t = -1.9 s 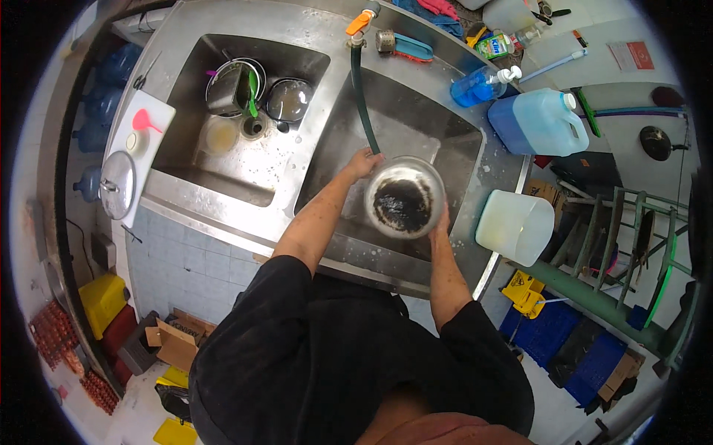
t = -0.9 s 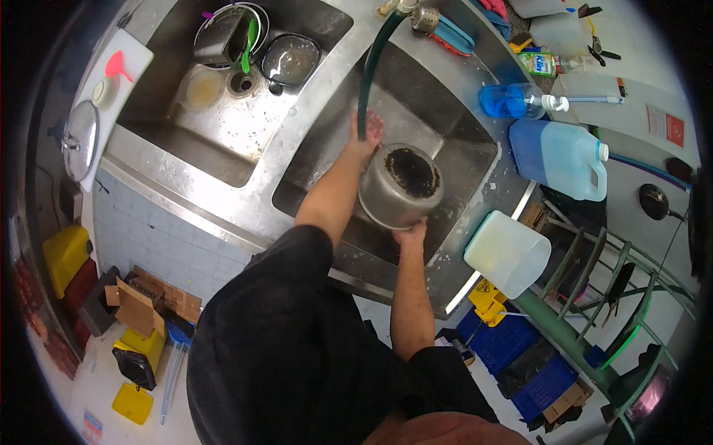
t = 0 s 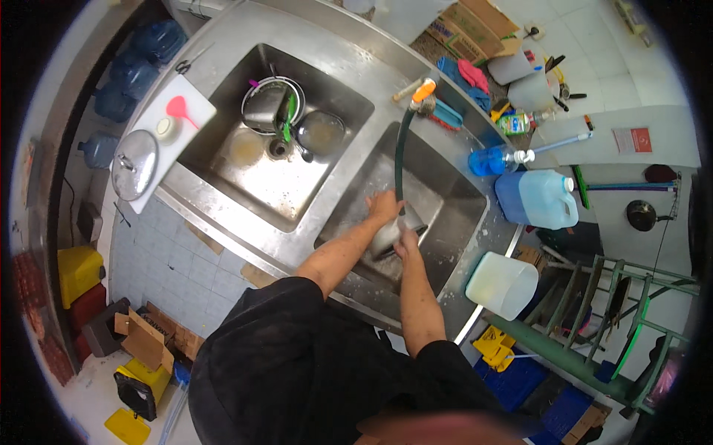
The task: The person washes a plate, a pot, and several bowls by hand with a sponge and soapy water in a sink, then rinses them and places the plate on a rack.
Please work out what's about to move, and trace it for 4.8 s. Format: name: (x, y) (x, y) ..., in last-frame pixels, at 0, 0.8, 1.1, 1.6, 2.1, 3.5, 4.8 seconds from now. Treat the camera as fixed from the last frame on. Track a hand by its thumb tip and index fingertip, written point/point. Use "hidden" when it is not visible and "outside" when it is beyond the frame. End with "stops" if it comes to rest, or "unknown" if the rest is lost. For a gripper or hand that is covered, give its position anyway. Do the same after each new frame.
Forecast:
large metal pot with burnt bottom: (396, 231) (382, 230) (303, 105) (284, 23) stops
black squarish bowl: (321, 133) (321, 133) (321, 133) (321, 133) (321, 133) (366, 204) (357, 230)
left hand: (403, 204)/(395, 199) (361, 174)/(363, 181) (286, 71)/(283, 78) (292, 43)/(297, 41) (313, 159)/(315, 154) (328, 213)/(329, 202) (357, 211)/(359, 218)
right hand: (400, 221)/(398, 219) (438, 206)/(423, 204) (414, 176)/(402, 172) (399, 231)/(394, 232) (373, 255)/(373, 253) (382, 225)/(379, 213) (479, 268)/(474, 264)

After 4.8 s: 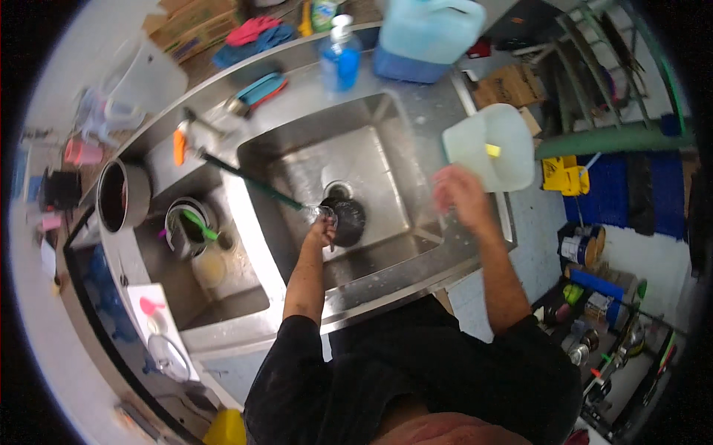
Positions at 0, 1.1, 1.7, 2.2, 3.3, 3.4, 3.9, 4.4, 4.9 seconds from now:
black squarish bowl: (342, 221) (336, 217) (342, 229) (336, 226) (345, 224) (348, 219) (368, 184) (349, 186) (345, 190)
yellow sponge cloth: (492, 150) (360, 184) (338, 195) (346, 189) (374, 211) (384, 204) (420, 173) (325, 187) (345, 215)
left hand: (320, 214)/(325, 219) (363, 205)/(364, 208) (343, 217)/(348, 225) (352, 211)/(357, 218) (322, 234)/(315, 229) (328, 243)/(328, 240) (369, 211)/(369, 200) (323, 200)/(315, 198) (315, 195)/(310, 192)
right hand: (442, 174)/(434, 176) (354, 191)/(357, 174) (338, 205)/(331, 197) (342, 195)/(342, 195) (368, 217)/(379, 213) (373, 210)/(378, 206) (413, 174)/(424, 160) (333, 198)/(335, 183) (341, 215)/(337, 209)

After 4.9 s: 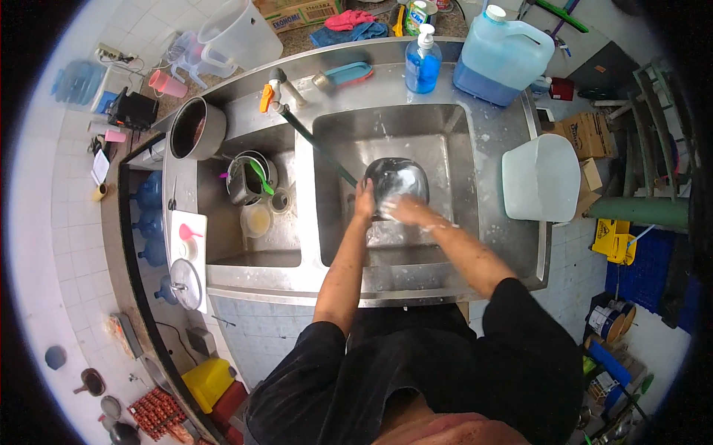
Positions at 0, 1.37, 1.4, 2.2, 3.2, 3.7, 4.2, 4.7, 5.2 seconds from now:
black squarish bowl: (397, 187) (393, 182) (387, 186) (392, 177) (387, 196) (363, 166) stops
yellow sponge cloth: (390, 207) (406, 153) (398, 153) (417, 187) (447, 206) (445, 221) (430, 206) (584, 169) (573, 175)
left hand: (366, 181)/(363, 179) (368, 176)/(374, 183) (369, 174)/(374, 184) (363, 186)/(380, 174) (403, 214)/(402, 205) (357, 214)/(340, 211) (366, 229)/(362, 225) (370, 191)/(367, 190) (267, 211)/(274, 214)
right hand: (386, 206)/(384, 201) (391, 168)/(390, 161) (392, 162)/(390, 159) (405, 175)/(398, 171) (452, 194)/(448, 187) (471, 213)/(455, 207) (455, 194)/(437, 186) (587, 170)/(597, 147) (545, 170)/(538, 157)

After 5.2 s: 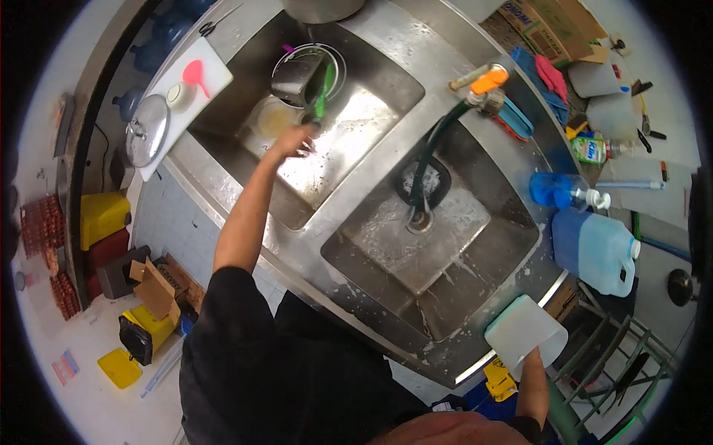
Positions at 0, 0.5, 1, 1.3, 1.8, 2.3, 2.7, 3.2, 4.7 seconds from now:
yellow sponge cloth: (543, 360) (532, 348) (536, 359) (547, 371) (419, 214) (416, 231) (423, 246) (430, 252) (465, 243)
clear round plastic bowl: (274, 118) (247, 115) (265, 125) (359, 204) (411, 216) (424, 231) (427, 253) (437, 245) (437, 264)
left hand: (312, 132)/(312, 139) (275, 128)/(275, 131) (253, 121)/(240, 122) (331, 197)/(329, 184) (395, 213)/(394, 209) (409, 226)/(408, 221) (413, 233)/(415, 227) (444, 221)/(428, 224) (435, 260)/(448, 238)
right hand: (529, 331)/(534, 319) (533, 348)/(537, 337) (544, 358)/(556, 348) (557, 370)/(570, 365) (420, 214)/(424, 214) (408, 237)/(416, 225) (425, 242)/(437, 235) (420, 264)/(432, 247) (467, 243)/(470, 240)

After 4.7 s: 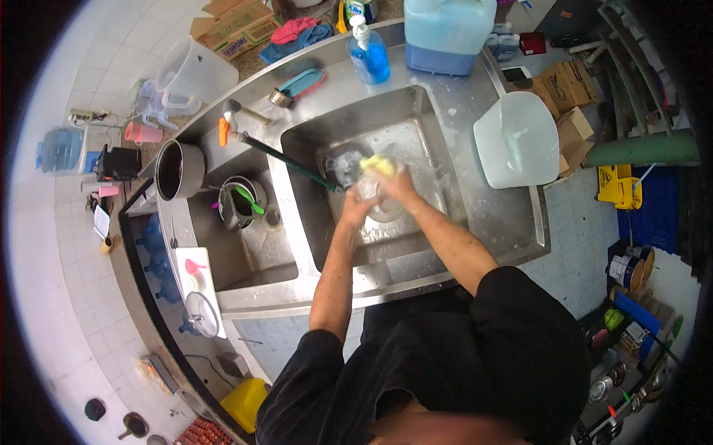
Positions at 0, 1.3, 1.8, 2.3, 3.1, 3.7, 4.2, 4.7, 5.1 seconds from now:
yellow sponge cloth: (378, 166) (357, 190) (377, 209) (388, 180) (396, 174) (541, 152) hidden hidden hidden
clear round plastic bowl: (380, 198) (369, 183) (360, 158) (386, 176) (383, 197) (352, 160) stops
rectangular steel container: (235, 207) (235, 207) (235, 207) (235, 207) (235, 207) (235, 207) (232, 207) (241, 217) (272, 233)
left hand: (379, 197)/(373, 177) (376, 193)/(368, 175) (355, 173)/(345, 154) (369, 183)/(382, 175) (367, 210)/(374, 204) (296, 200)/(303, 202) (247, 209)/(244, 212) (236, 230)/(232, 229) (262, 259)/(252, 256)
right hand: (376, 164)/(381, 159) (365, 194)/(358, 181) (379, 196)/(377, 191) (378, 192)/(383, 178) (398, 192)/(393, 179) (551, 151)/(548, 138) (536, 150)/(535, 142) (528, 115)/(531, 109) (267, 227)/(256, 208)

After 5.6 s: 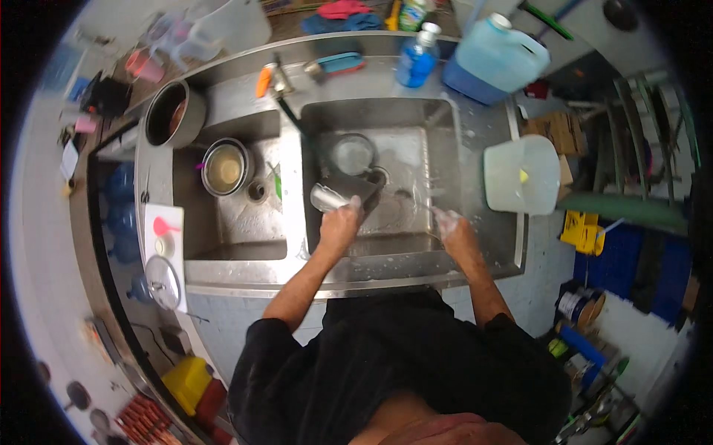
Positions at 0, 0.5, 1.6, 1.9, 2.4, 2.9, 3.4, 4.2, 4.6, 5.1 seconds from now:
yellow sponge cloth: (524, 176) (524, 176) (524, 176) (511, 180) (537, 152) hidden hidden hidden hidden hidden
rectangular steel container: (341, 195) (357, 186) (373, 179) (354, 177) (383, 174) (390, 163) (370, 162) (374, 142) (371, 150) (381, 160)
small metal measuring spoon: (419, 202) (442, 198) stops
left hand: (356, 209)/(351, 208) (369, 210)/(370, 207) (352, 188)/(367, 175) (335, 179)/(344, 166) (365, 175)/(371, 164) (382, 160)/(390, 158) (362, 158)/(377, 156) (376, 148)/(389, 152) (370, 149)/(382, 154) (362, 150)/(387, 143)
right hand: (439, 224)/(437, 214) (438, 221)/(446, 204) (443, 197)/(444, 197) (505, 170)/(506, 170) (539, 168)/(539, 156) (371, 184)/(370, 163) (352, 165)/(353, 151) (360, 160)/(361, 148) (355, 162)/(351, 146) (366, 152)/(370, 134)

